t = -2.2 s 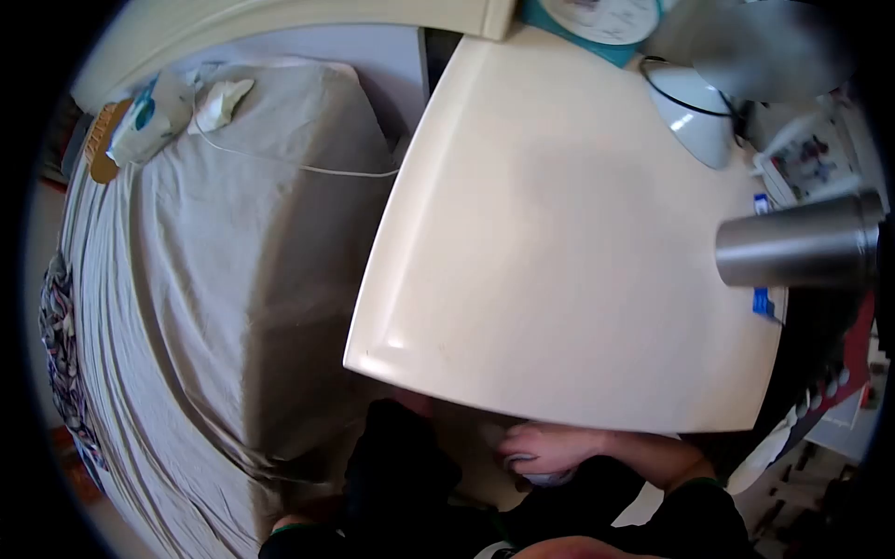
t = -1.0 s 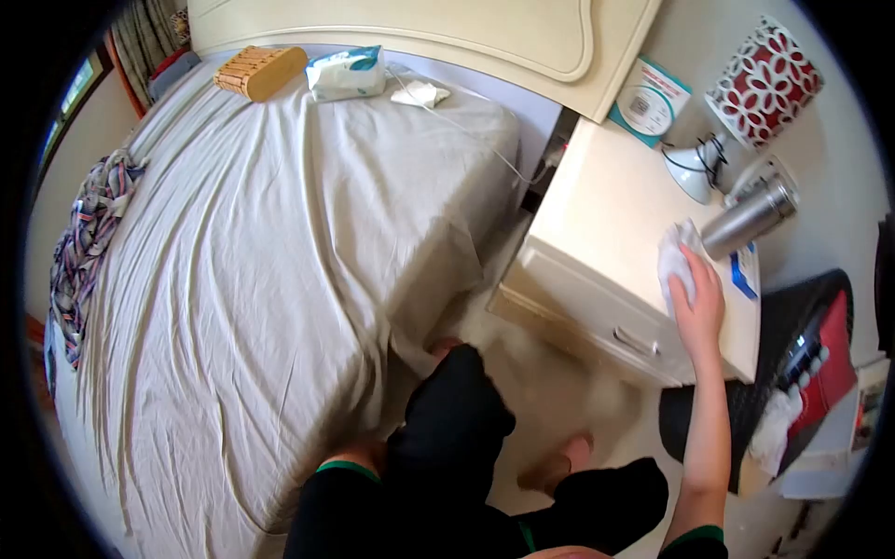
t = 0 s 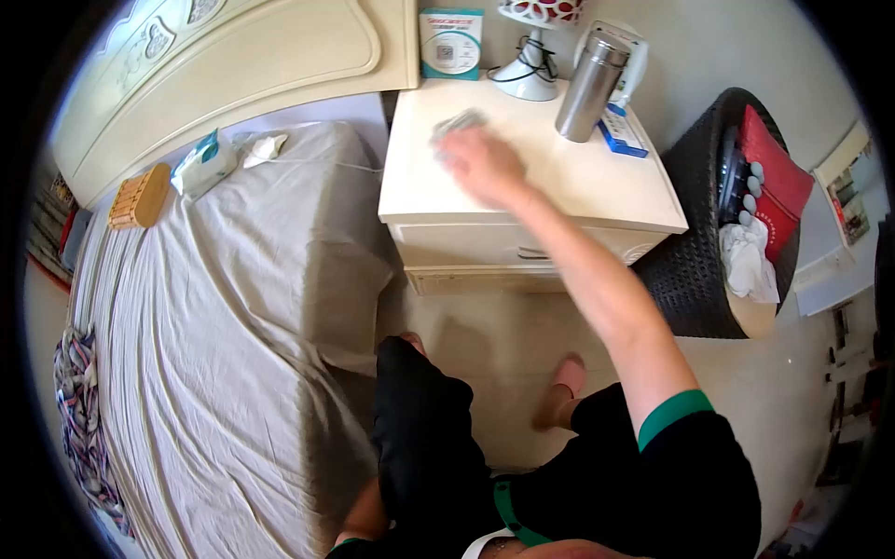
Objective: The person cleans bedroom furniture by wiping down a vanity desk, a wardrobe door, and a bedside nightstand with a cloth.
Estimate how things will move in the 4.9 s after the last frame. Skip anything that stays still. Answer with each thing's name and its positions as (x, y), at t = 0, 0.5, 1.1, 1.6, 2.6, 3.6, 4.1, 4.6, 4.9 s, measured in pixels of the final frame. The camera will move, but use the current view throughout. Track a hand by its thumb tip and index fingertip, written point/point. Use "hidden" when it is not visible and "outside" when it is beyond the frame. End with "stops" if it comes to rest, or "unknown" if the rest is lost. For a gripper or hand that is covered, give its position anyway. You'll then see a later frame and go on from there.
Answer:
light grey cleaning cloth: (457, 133) (639, 192) (421, 120) (487, 115) (535, 172) (460, 180) (412, 180) (436, 173) (414, 164)
left hand: (398, 435)/(399, 426) (394, 387)/(399, 377) (400, 301)/(399, 266) (328, 282)/(312, 229) (318, 274)/(302, 234) stops
right hand: (451, 163)/(445, 149) (627, 208)/(626, 187) (412, 143)/(413, 131) (482, 130)/(480, 117) (536, 207)/(531, 188) (459, 204)/(449, 189) (434, 200)/(419, 191) (452, 193)/(437, 182) (433, 186)/(418, 173)

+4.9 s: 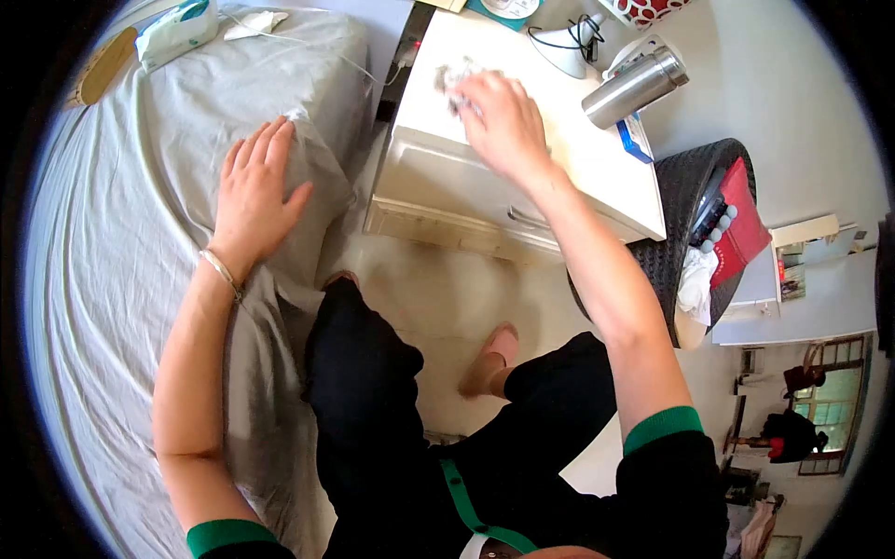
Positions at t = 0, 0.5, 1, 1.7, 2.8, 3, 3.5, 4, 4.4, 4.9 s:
light grey cleaning cloth: (459, 84) (405, 88) (641, 229) (499, 229) (569, 265) (475, 231) (581, 268) (639, 300) (465, 245) (438, 253)
cream nightstand drawer with metal handle: (506, 203) (506, 203) (506, 203) (514, 206) (522, 262) (525, 260) (516, 271) (512, 261) (526, 264) (531, 269)
left hand: (296, 181)/(287, 121) (295, 181)/(289, 121) (296, 173)/(289, 121) (295, 173)/(293, 121) (360, 232)/(391, 213) (349, 233)/(380, 214) (339, 243)/(373, 227) (353, 232)/(367, 219) (345, 228)/(369, 205) (350, 243)/(378, 192)
right hand: (470, 114)/(458, 95) (419, 115)/(410, 96) (639, 233)/(650, 213) (502, 238)/(512, 208) (565, 277)/(578, 257) (459, 247)/(463, 233) (583, 287)/(591, 267) (639, 296)/(644, 279) (468, 263)/(472, 241) (442, 270)/(439, 252)

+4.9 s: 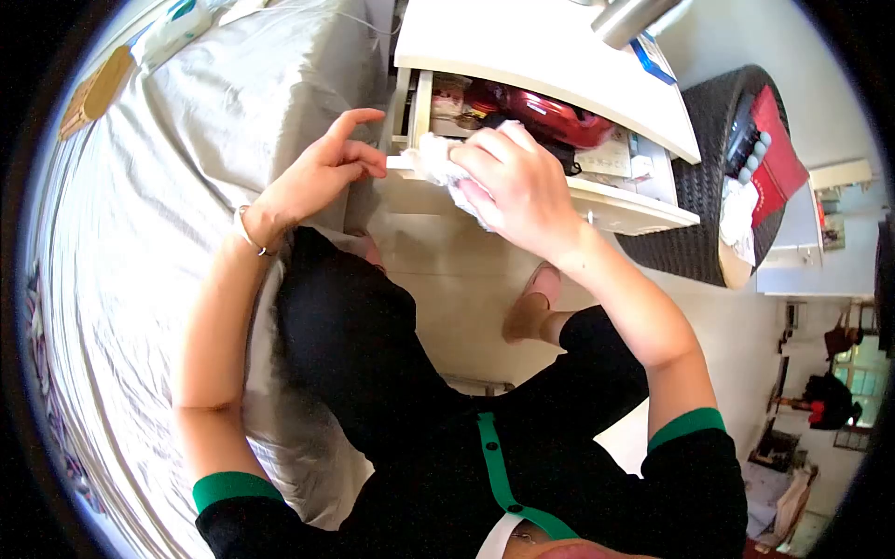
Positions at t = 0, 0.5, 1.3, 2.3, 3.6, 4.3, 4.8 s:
light grey cleaning cloth: (450, 165) (468, 173) (654, 223) (709, 259) (508, 193) (467, 98) (463, 159)
cream nightstand drawer with metal handle: (559, 189) (547, 189) (540, 197) (556, 200) (542, 166) (540, 134) (540, 134)
left hand: (362, 172)/(386, 120) (358, 169)/(386, 121) (384, 187)/(397, 171) (389, 183)/(399, 172) (366, 139)/(379, 111) (309, 92)/(321, 83) (317, 104)/(323, 98)
right hand: (457, 183)/(451, 163) (492, 197)/(476, 169) (666, 228)/(666, 202) (724, 244)/(729, 231) (517, 201)/(510, 192) (477, 114)/(476, 111) (485, 181)/(477, 168)

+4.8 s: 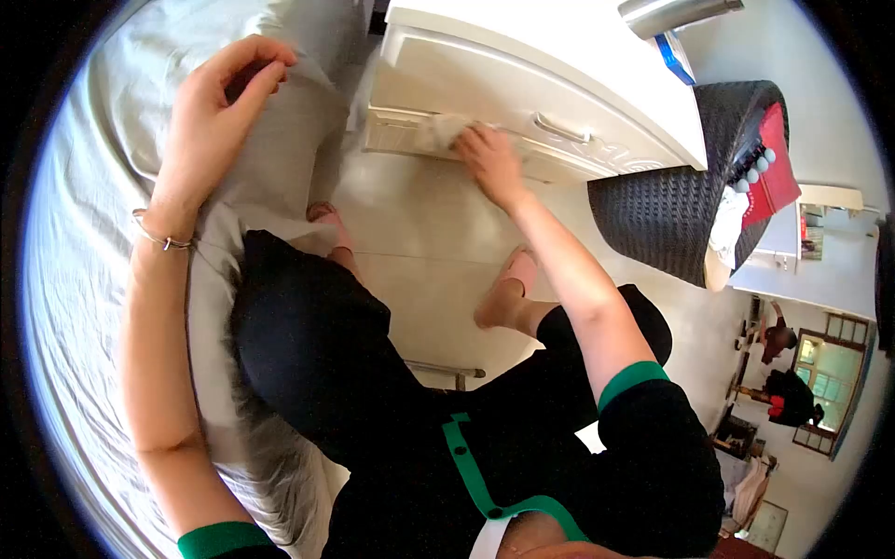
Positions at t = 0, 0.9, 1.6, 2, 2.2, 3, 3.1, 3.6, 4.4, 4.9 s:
light grey cleaning cloth: (447, 134) (497, 149) (517, 169) (403, 147) (358, 145) (539, 172) (583, 185) (560, 173) (597, 173) (617, 176)
left hand: (277, 68)/(287, 59) (294, 78)/(297, 71) (295, 80)/(298, 72) (298, 79)/(301, 71) (298, 80)/(301, 71) (301, 98)/(307, 89) (300, 96)/(306, 87) (299, 89)/(304, 85) (432, 202)/(454, 183) (482, 316)/(492, 303)
right hand: (471, 161)/(463, 146) (505, 140)/(522, 138) (522, 148)/(528, 142) (414, 129)/(425, 121) (375, 121)/(386, 113) (555, 157)/(560, 155) (601, 172)/(606, 174) (579, 163)/(583, 166) (617, 172)/(619, 178) (623, 167)/(630, 169)

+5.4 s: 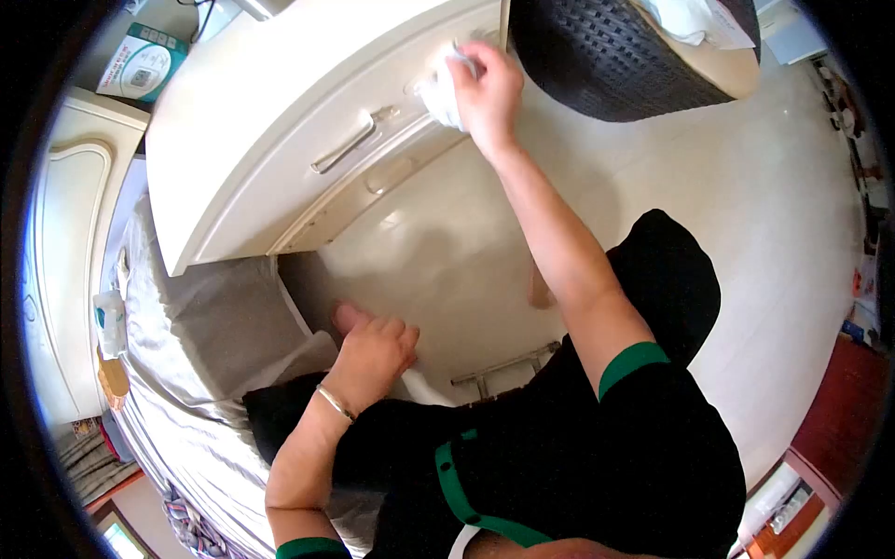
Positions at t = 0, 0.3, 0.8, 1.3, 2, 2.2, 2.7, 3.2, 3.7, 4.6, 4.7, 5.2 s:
light grey cleaning cloth: (446, 87) (449, 104) (436, 95) (500, 50) (482, 55) (447, 102) (434, 84) (446, 102) (462, 125) (459, 117) (471, 117) (442, 118)
left hand: (409, 354)/(407, 341) (408, 358)/(414, 333) (412, 350)/(411, 339) (410, 354)/(414, 333) (415, 351)/(421, 325) (415, 355)/(421, 330) (418, 359)/(426, 330) (414, 356)/(420, 332) (419, 353)/(423, 330) (411, 359)/(415, 333) stops
right hand: (455, 60)/(464, 52) (447, 72)/(458, 66) (443, 54)/(453, 45) (511, 30)/(523, 20) (481, 51)/(509, 37) (464, 67)/(487, 56) (447, 54)/(461, 50) (463, 67)/(475, 63) (473, 92)/(485, 89) (478, 72)/(491, 74) (481, 77)/(495, 79) (460, 77)/(472, 77)

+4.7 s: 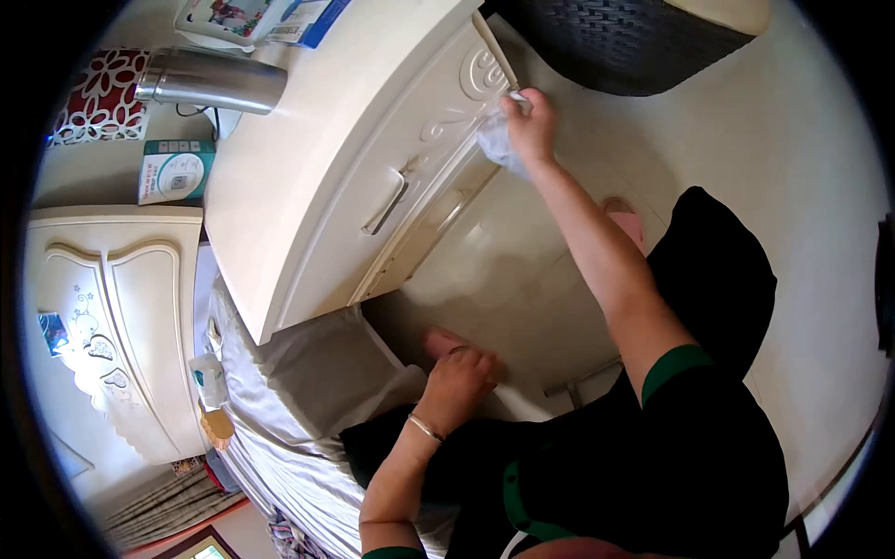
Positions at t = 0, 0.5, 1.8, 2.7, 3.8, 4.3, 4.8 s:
light grey cleaning cloth: (501, 138) (471, 151) (430, 191) (396, 174) (423, 171) (463, 214) (412, 188)
left hand: (489, 385)/(489, 360) (490, 388)/(492, 366) (485, 391)/(485, 368) (492, 392)/(486, 380) (482, 410)/(482, 387) (476, 404)/(476, 381) (484, 401)/(484, 375)
right hand: (496, 96)/(511, 93) (473, 104)/(486, 100) (413, 168)/(427, 159) (393, 219)/(372, 217) (424, 163)/(414, 141) (442, 183)/(442, 162) (413, 184)/(418, 165)

